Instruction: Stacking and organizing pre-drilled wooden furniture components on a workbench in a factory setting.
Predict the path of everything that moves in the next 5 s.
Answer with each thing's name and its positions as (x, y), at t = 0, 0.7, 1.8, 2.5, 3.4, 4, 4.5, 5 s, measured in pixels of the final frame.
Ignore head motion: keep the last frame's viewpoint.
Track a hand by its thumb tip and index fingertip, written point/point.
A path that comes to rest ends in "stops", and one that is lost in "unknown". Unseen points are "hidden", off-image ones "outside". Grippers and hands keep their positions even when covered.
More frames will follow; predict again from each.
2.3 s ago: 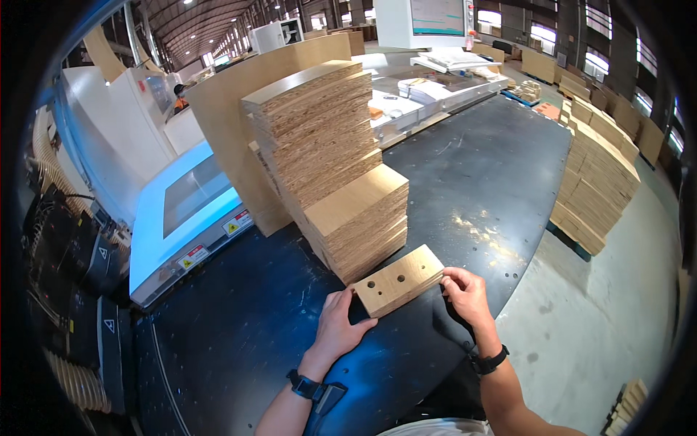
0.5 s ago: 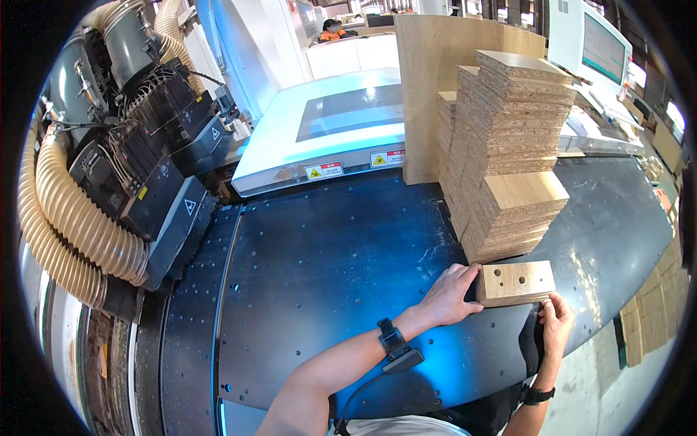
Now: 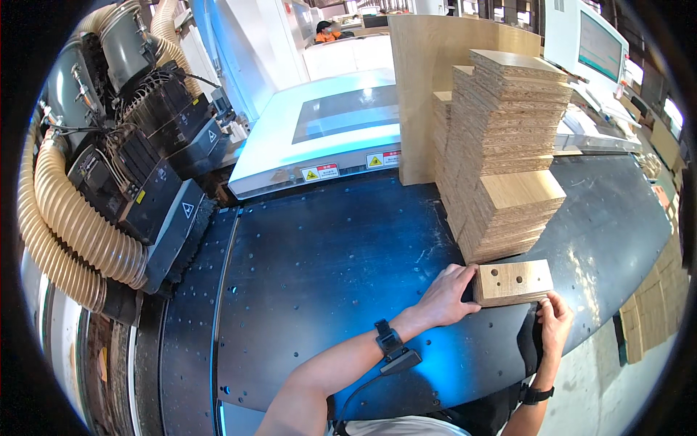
plain wooden board: (523, 187) (523, 187) (523, 187) (523, 187) (525, 191) (474, 191) (377, 263) (376, 274)
left hand: (476, 308)/(474, 265) (476, 308)/(474, 264) (474, 309)/(471, 266) (472, 308)/(472, 265) (492, 201)/(481, 184) (405, 170)/(415, 191) (326, 263)/(326, 264) (329, 220)/(328, 210)

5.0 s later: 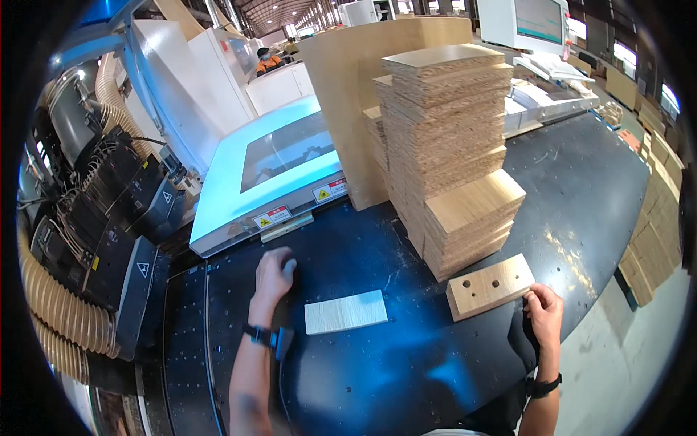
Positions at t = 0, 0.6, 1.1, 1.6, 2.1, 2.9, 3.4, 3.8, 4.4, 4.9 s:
plain wooden board: (345, 312) (345, 312) (345, 312) (345, 312) (336, 298) (221, 254) (212, 258) (200, 262) (194, 264) (189, 278)
drilled wooden board: (286, 227) (296, 259) (292, 266) (383, 332) (388, 346) stops
left hand: (292, 263)/(289, 253) (292, 276)/(287, 261) (284, 288)/(276, 266) (361, 357)/(358, 330) (327, 320)/(325, 296) (227, 259)/(223, 262) (241, 261)/(223, 261) (235, 261)/(218, 264) stops
right hand: (530, 293)/(528, 288) (531, 295)/(528, 292) (525, 294)/(522, 289) (524, 294)/(521, 288) (528, 293)/(525, 288) (542, 294)/(539, 292) (544, 291)/(541, 289) stops

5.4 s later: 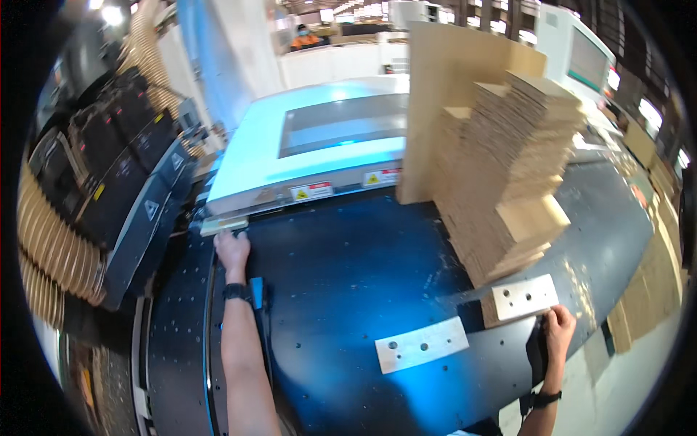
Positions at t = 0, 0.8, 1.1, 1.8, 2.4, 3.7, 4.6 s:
drilled wooden board: (423, 344) (424, 341) (444, 355) (563, 365) (613, 325) (606, 321) (613, 315)
left hand: (244, 233)/(230, 228) (396, 363)/(391, 325) (411, 371)/(408, 337) (537, 370)/(560, 343) (540, 353)/(552, 334) (538, 344)/(547, 335) (539, 343)/(547, 335)
right hand: (551, 312)/(548, 313) (536, 307)/(535, 300) (539, 309)/(537, 301) (568, 360)/(570, 342) (617, 341)/(626, 332) (607, 341)/(615, 334) (615, 336)/(620, 331)

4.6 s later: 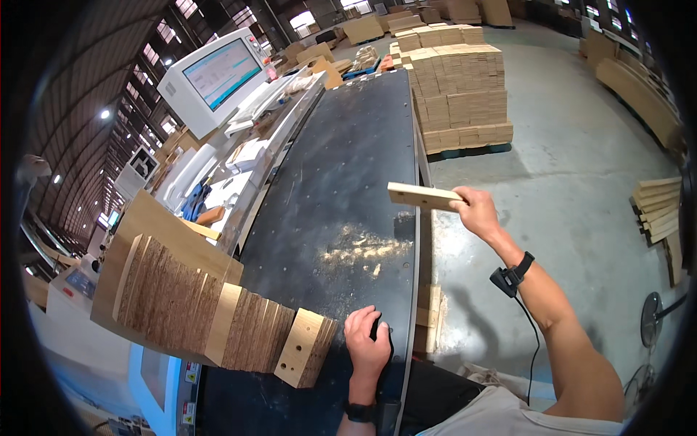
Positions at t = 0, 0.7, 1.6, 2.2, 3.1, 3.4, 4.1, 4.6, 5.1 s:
drilled wooden board: (425, 197) (421, 227) (409, 303) (319, 341) (294, 347) (293, 348) (290, 348) (282, 345) (281, 341)
small stack of drilled wooden boards: (306, 349) (306, 349) (306, 349) (306, 349) (306, 349) (306, 349) (303, 352) (295, 349) (291, 346)
left hand: (382, 324)/(378, 314) (380, 324)/(375, 311) (394, 329)/(370, 298) (329, 376)/(291, 358) (310, 375)/(267, 362) (301, 377)/(272, 367) (317, 378)/(289, 373) (313, 369)/(283, 371) (311, 368)/(289, 369)
right hand: (452, 201)/(451, 191) (451, 223)/(448, 222) (439, 271)/(433, 276) (377, 291)/(366, 295) (325, 319)/(319, 308) (326, 319)/(319, 308) (326, 332)/(317, 307) (325, 332)/(313, 304) (333, 335)/(317, 307)

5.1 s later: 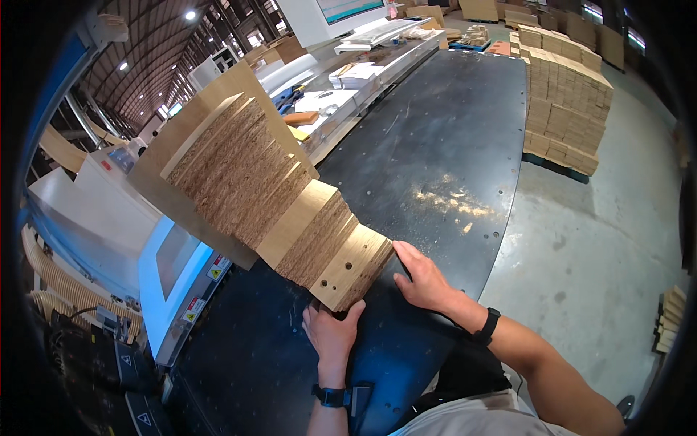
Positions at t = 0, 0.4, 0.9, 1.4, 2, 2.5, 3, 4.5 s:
left hand: (357, 304)/(331, 297) (355, 300)/(333, 300) (358, 304)/(329, 302) (361, 297)/(334, 296) stops
right hand: (396, 277)/(394, 242) (397, 282)/(391, 243) (395, 285)/(392, 242) (399, 277)/(392, 235) (392, 283)/(387, 235) (387, 284)/(388, 236) (398, 263)/(401, 220) (400, 262)/(398, 222)

